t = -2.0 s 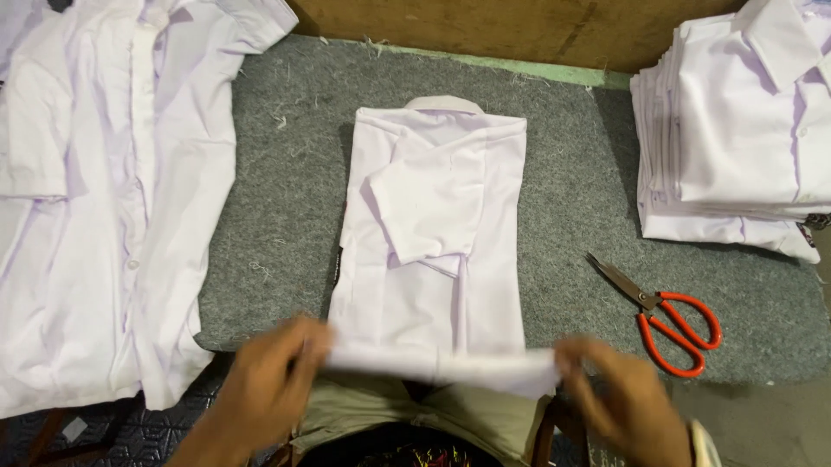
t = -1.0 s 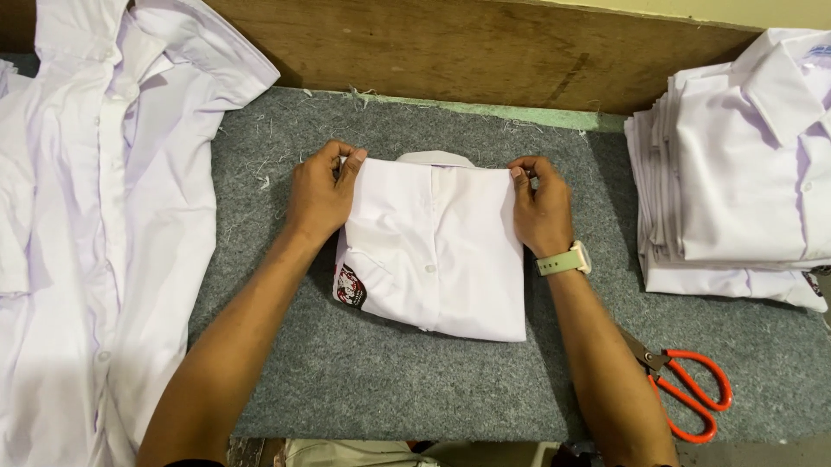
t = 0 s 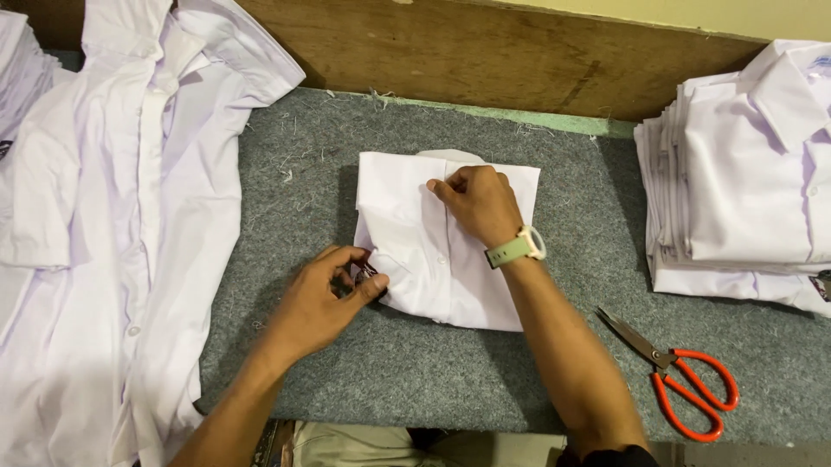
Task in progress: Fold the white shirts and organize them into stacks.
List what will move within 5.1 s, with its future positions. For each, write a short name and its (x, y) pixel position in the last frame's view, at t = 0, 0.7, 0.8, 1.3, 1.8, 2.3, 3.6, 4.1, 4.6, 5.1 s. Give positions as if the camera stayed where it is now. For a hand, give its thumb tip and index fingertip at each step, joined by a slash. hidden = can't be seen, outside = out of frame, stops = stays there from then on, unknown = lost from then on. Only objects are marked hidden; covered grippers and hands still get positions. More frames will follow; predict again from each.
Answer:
left hand: (383, 281)/(368, 270) (363, 284)/(348, 262) (358, 240)/(331, 200) (383, 152)/(378, 140) (372, 140)/(376, 150) (414, 153)/(417, 143) (449, 186)/(449, 139) (434, 167)/(430, 111) (348, 320)/(338, 304) (355, 324)/(350, 336)
right hand: (434, 189)/(444, 197) (444, 158)/(449, 148) (447, 159)/(444, 150) (451, 156)/(446, 154) (442, 147)/(441, 151) (456, 170)/(447, 150) (452, 168)/(449, 140) (444, 159)/(444, 158) (528, 291)/(535, 287) (530, 313)/(526, 323)

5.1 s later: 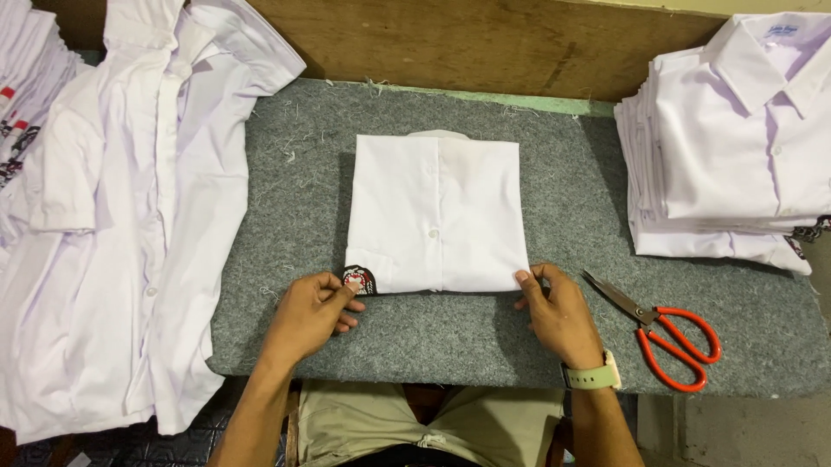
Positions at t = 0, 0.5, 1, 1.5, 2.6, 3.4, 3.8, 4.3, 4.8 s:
left hand: (357, 285)/(353, 298) (367, 273)/(348, 271) (356, 271)/(355, 277) (352, 274)/(357, 286) (433, 171)/(416, 143) (413, 135)/(396, 156) (407, 139)/(406, 146) (415, 141)/(398, 135) (426, 149)/(428, 148)
right hand: (520, 273)/(518, 285) (441, 291)/(444, 267) (404, 210)/(400, 174) (367, 154)/(368, 144) (437, 168)/(454, 140) (470, 139)/(478, 158) (471, 139)/(480, 151) (465, 144)/(483, 134) (454, 159)/(451, 153)

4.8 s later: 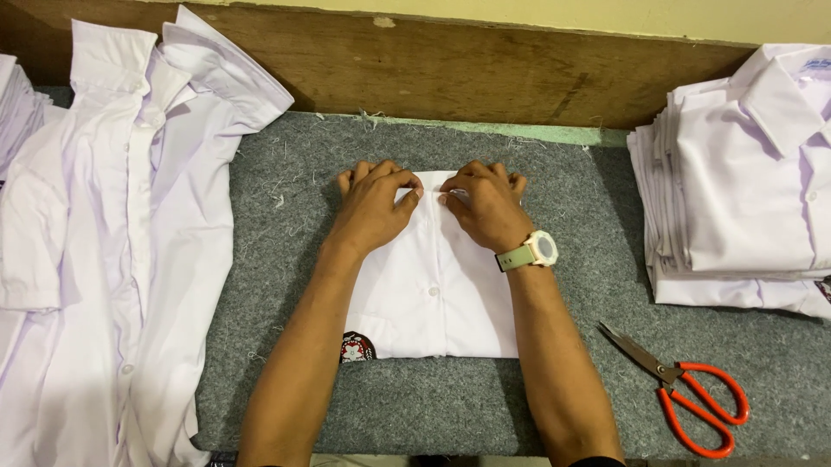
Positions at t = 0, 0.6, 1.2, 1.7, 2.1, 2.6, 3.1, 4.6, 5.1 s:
left hand: (418, 194)/(419, 191) (421, 194)/(425, 193) (431, 188)/(435, 187) (439, 210)/(439, 182) (442, 216)/(435, 188) (442, 212)/(441, 177) (446, 215)/(437, 166) (371, 188)/(364, 191) (422, 217)/(410, 185)
right hand: (448, 200)/(445, 193) (445, 205)/(445, 201) (444, 205)/(446, 211) (439, 200)/(440, 195) (447, 204)/(442, 194) (445, 202)/(438, 186) (441, 204)/(433, 200) (477, 207)/(488, 189) (436, 229)/(446, 196)

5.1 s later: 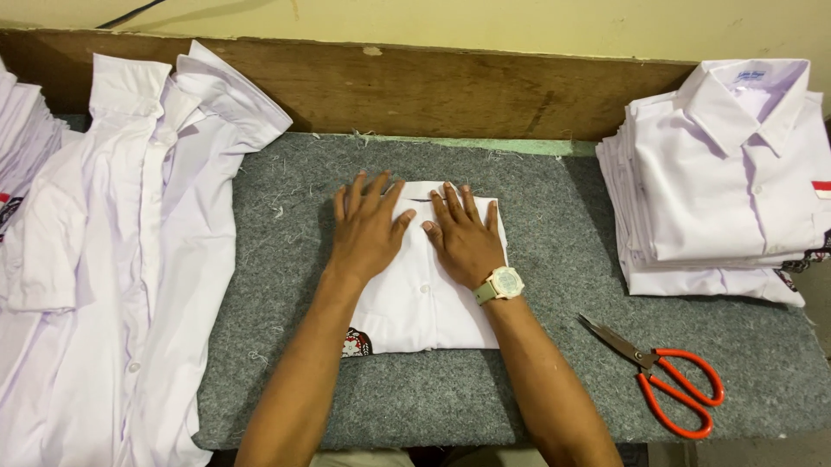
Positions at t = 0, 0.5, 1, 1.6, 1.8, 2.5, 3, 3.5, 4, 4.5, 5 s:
left hand: (411, 212)/(400, 185) (434, 247)/(422, 210) (358, 227)/(349, 228) (354, 222)/(353, 222) (359, 218)/(357, 220) (357, 219)/(341, 218) (352, 222)/(343, 222) (352, 211)/(341, 208) (405, 251)/(390, 215) (440, 295)/(422, 262) (346, 216)/(343, 218)
right hand: (424, 224)/(433, 196) (445, 215)/(443, 189) (498, 218)/(503, 222) (502, 217)/(505, 224) (492, 222)/(504, 217) (497, 213)/(502, 216) (501, 213)/(504, 215) (497, 201)/(507, 186) (454, 205)/(455, 186) (398, 218)/(397, 188) (501, 208)/(515, 199)

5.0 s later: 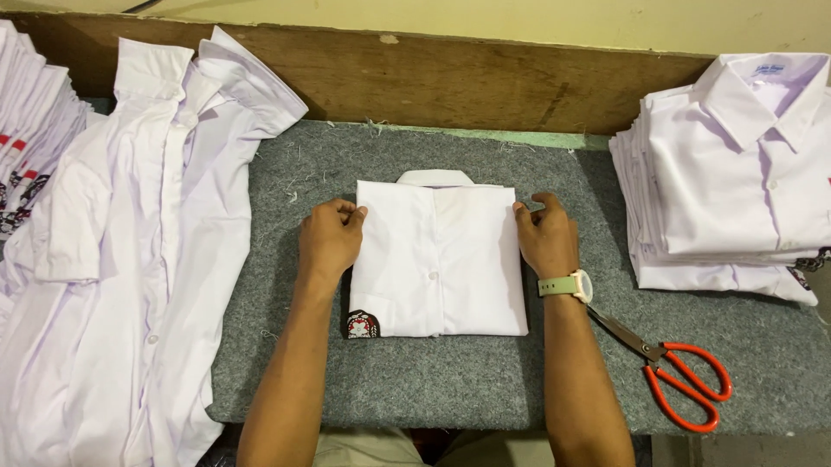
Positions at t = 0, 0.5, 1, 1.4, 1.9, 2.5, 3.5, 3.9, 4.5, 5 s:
white collared shirt with badge: (436, 257) (435, 255) (438, 251) (440, 250) (438, 255) (435, 248) (438, 249) (437, 246) (462, 147) (440, 258)
left hand: (361, 211)/(358, 213) (361, 210)/(356, 212) (429, 292)/(418, 256) (418, 281)/(412, 246) (394, 289)/(382, 250) (356, 230)/(357, 233) (361, 220)/(358, 222) (364, 203)/(363, 210) (379, 121)/(375, 96) (360, 321)/(369, 309)
right hand: (517, 207)/(531, 198) (512, 203)/(515, 195) (436, 289)/(445, 254) (439, 290)/(447, 254) (498, 277)/(523, 245) (509, 221)/(514, 217) (504, 219)/(515, 228) (502, 207)/(511, 215) (564, 136)/(567, 129) (531, 320)/(525, 313)

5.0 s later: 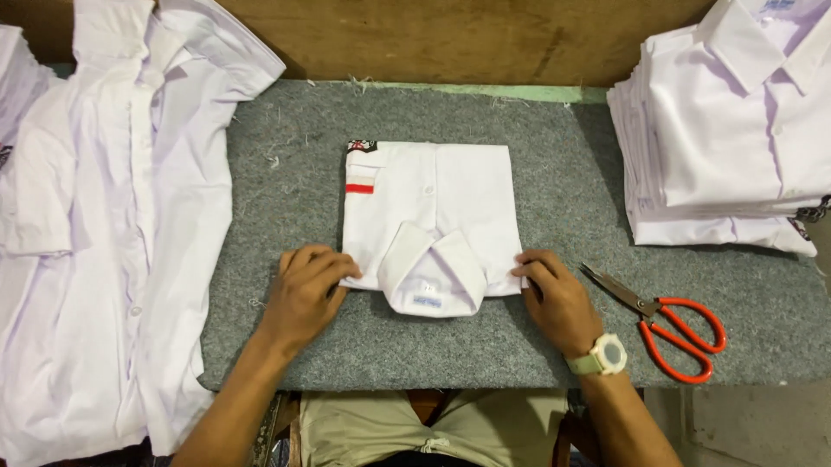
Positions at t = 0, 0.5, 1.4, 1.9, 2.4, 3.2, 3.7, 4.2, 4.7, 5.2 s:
white collared shirt with badge: (430, 221) (431, 239) (431, 237) (431, 236) (428, 236) stops
left hand: (350, 287)/(358, 274) (358, 320)/(364, 297) (394, 335)/(409, 324) (400, 330)/(405, 327) (412, 344)/(419, 299) (436, 337)/(430, 268) (329, 278)/(335, 273) (337, 280)/(337, 276) (348, 279)/(333, 266) (350, 279)/(336, 273)
right hand: (524, 280)/(518, 274) (517, 326)/(512, 291) (470, 337)/(461, 324) (477, 335)/(472, 331) (453, 348)/(459, 292) (424, 335)/(431, 267) (494, 236)/(503, 213) (519, 271)/(520, 281) (496, 279)/(514, 291) (509, 267)/(519, 273)

